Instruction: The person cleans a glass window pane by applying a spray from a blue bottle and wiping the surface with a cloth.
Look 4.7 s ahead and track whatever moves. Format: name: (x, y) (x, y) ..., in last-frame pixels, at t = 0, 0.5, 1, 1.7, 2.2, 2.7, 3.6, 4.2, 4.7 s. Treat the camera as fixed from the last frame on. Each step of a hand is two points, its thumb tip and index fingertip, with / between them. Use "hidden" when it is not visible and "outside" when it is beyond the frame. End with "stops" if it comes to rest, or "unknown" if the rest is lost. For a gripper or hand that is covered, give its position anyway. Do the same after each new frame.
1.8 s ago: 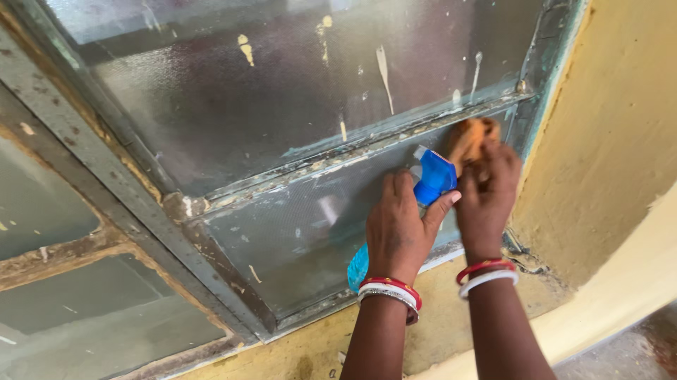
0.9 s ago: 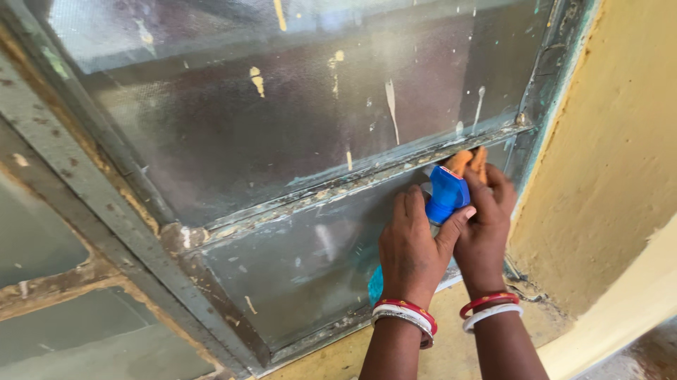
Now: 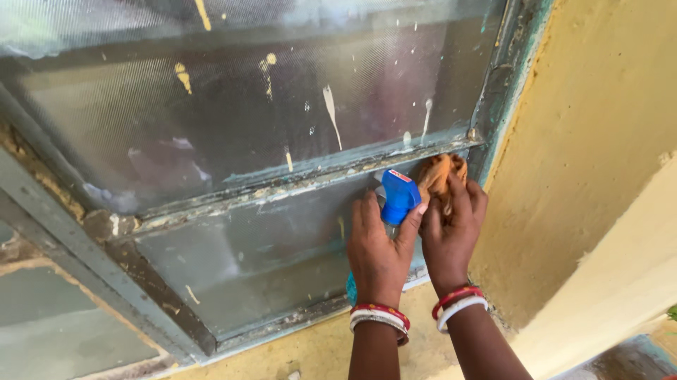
blue spray bottle: (396, 209) (363, 228) (356, 236) (376, 237) (376, 233) (380, 233) (378, 237) (292, 261) (251, 268)
orange cloth: (443, 176) (410, 186) (401, 195) (414, 196) (439, 198) (422, 196) (445, 221) (349, 225) (301, 223)
left hand: (424, 207)/(377, 190) (390, 230)/(344, 209) (380, 238)/(339, 215) (403, 237)/(360, 216) (401, 231)/(358, 214) (404, 232)/(362, 213) (400, 236)/(359, 215) (316, 251)/(274, 237) (275, 261)/(235, 246)
right hand: (435, 202)/(449, 175) (400, 215)/(414, 189) (390, 228)/(405, 199) (403, 231)/(419, 206) (430, 222)/(446, 202) (416, 229)/(427, 202) (431, 239)/(456, 221) (347, 257)/(343, 231) (301, 258)/(292, 228)

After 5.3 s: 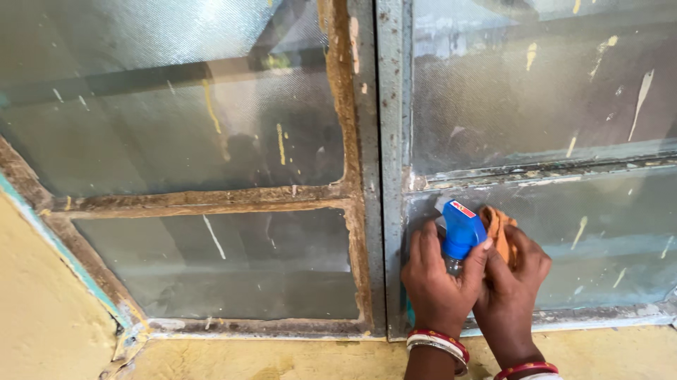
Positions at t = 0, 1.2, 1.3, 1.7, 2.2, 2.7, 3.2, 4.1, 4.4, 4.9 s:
blue spray bottle: (458, 244) (452, 237) (452, 229) (450, 229) (455, 227) (494, 228) (535, 241) (592, 254) (625, 256) (644, 254)
orange cloth: (497, 230) (503, 203) (490, 206) (503, 199) (513, 215) (538, 226) (568, 227) (650, 233) (638, 249) (642, 246)
left hand: (488, 241)/(436, 219) (487, 237)/(433, 212) (486, 230)/(437, 209) (483, 228)/(443, 214) (489, 227)/(437, 205) (536, 225)/(472, 206) (576, 238)/(514, 218) (641, 251)/(565, 233) (675, 253)/(593, 231) outside/(612, 230)
right hand: (474, 258)/(482, 237) (493, 239)/(495, 207) (471, 237)/(472, 221) (496, 231)/(495, 200) (508, 246)/(512, 218) (521, 257)/(521, 229) (556, 255)/(561, 228) (641, 256)/(663, 231) (621, 275)/(625, 251) (630, 279)/(639, 246)

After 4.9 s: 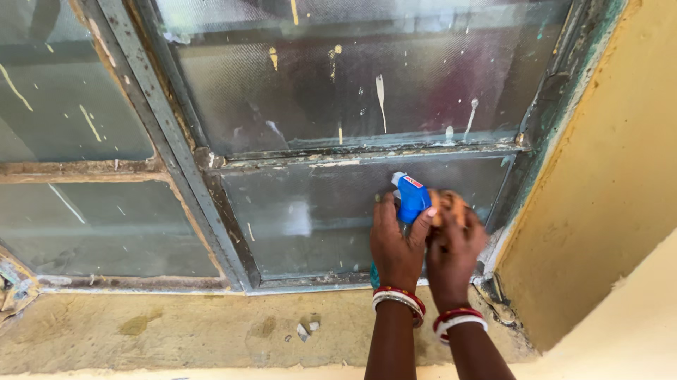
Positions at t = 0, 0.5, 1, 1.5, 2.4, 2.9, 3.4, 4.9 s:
blue spray bottle: (409, 210) (424, 210) (431, 213) (433, 202) (368, 199) (276, 200) (235, 212) (266, 217)
orange cloth: (447, 207) (465, 190) (482, 208) (490, 189) (434, 173) (333, 168) (284, 172) (308, 201)
left hand: (435, 207)/(398, 192) (450, 207)/(410, 191) (458, 212)/(418, 195) (461, 198)/(417, 183) (394, 193)/(359, 184) (297, 193)/(268, 184) (251, 203)/(225, 193) (280, 210)/(260, 199)
right hand: (439, 234)/(442, 207) (452, 213)/(466, 192) (471, 229)/(491, 210) (483, 206)/(511, 186) (418, 187)/(443, 167) (316, 186)/(339, 161) (279, 201)/(284, 167) (297, 217)/(294, 211)

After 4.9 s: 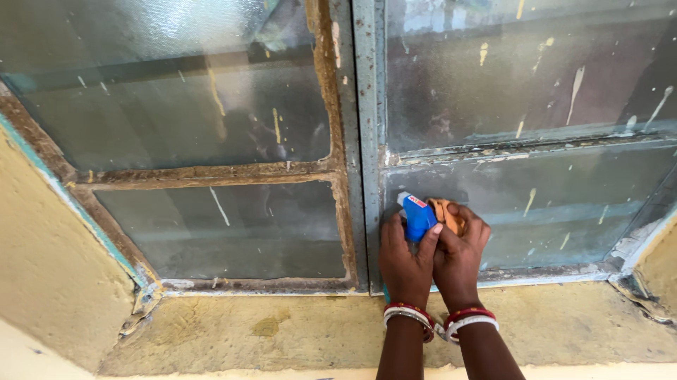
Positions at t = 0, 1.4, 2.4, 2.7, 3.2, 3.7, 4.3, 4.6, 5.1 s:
blue spray bottle: (418, 230) (509, 219) (580, 213) (582, 217) (585, 205) (531, 204) (477, 206) (446, 213) (418, 221)
orange cloth: (446, 214) (568, 206) (617, 209) (615, 214) (627, 186) (592, 180) (530, 182) (484, 194) (452, 202)
left hand: (440, 224)/(404, 213) (538, 214)/(491, 203) (610, 213)/(558, 196) (615, 215)/(560, 199) (622, 201)/(562, 187) (563, 195)/(511, 186) (507, 201)/(459, 191) (473, 206)/(431, 198) (442, 212)/(406, 205)
right hand: (434, 230)/(431, 224) (558, 222)/(577, 201) (601, 227)/(626, 208) (601, 231)/(627, 214) (612, 201)/(638, 182) (580, 192)/(602, 174) (515, 203)/(534, 182) (471, 216)/(483, 194) (443, 224)/(447, 201)

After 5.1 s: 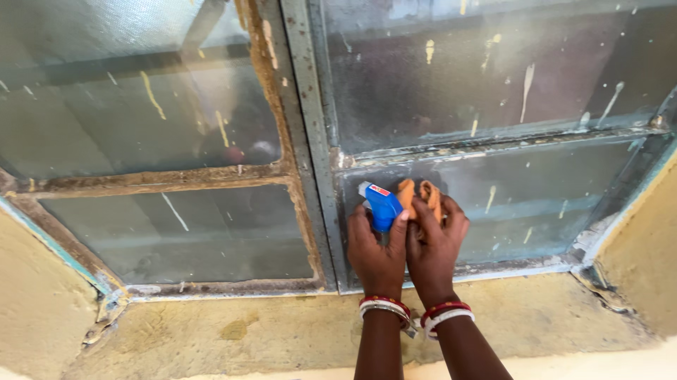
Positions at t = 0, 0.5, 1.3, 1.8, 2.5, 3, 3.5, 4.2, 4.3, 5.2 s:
blue spray bottle: (383, 220) (375, 225) (420, 225) (460, 228) (507, 227) (524, 231) (541, 229) (560, 220) (559, 220) (523, 173)
orange cloth: (419, 198) (411, 201) (459, 206) (511, 217) (568, 216) (570, 209) (573, 208) (586, 200) (595, 195) (634, 104)
left hand: (406, 211)/(372, 203) (398, 217)/(358, 206) (446, 220)/(406, 205) (488, 225)/(448, 211) (536, 224)/(491, 209) (554, 228)/(509, 215) (572, 225)/(522, 212) (594, 215)/(545, 205) (594, 215)/(544, 206) (575, 166)/(505, 156)
right hand: (411, 221)/(414, 198) (402, 222)/(403, 199) (444, 227)/(464, 207) (494, 233)/(522, 219) (555, 228)/(581, 219) (557, 226)/(580, 214) (558, 226)/(579, 208) (568, 226)/(588, 200) (576, 218)/(596, 194) (612, 135)/(654, 98)

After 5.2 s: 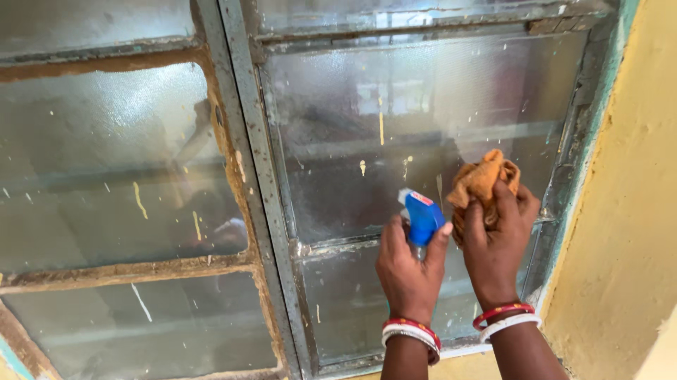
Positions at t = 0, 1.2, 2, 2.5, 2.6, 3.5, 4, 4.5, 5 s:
blue spray bottle: (421, 232) (398, 131) (404, 112) (447, 110) (450, 111) (462, 112) (512, 80) stops
orange cloth: (483, 184) (434, 110) (441, 60) (492, 56) (507, 64) (537, 64) (557, 58) (560, 71) (567, 64)
left hand: (449, 226)/(410, 220) (432, 118)/(391, 135) (438, 97)/(395, 115) (486, 93)/(434, 108) (487, 94)/(438, 110) (498, 96)/(448, 114) (550, 64)/(492, 87) stops
right hand: (476, 204)/(494, 180) (418, 135)/(424, 106) (440, 100)/(443, 61) (488, 87)/(499, 48) (504, 91)/(519, 52) (536, 89)/(564, 43) (540, 89)/(557, 58) (554, 100)/(578, 60) (556, 85)/(577, 49)

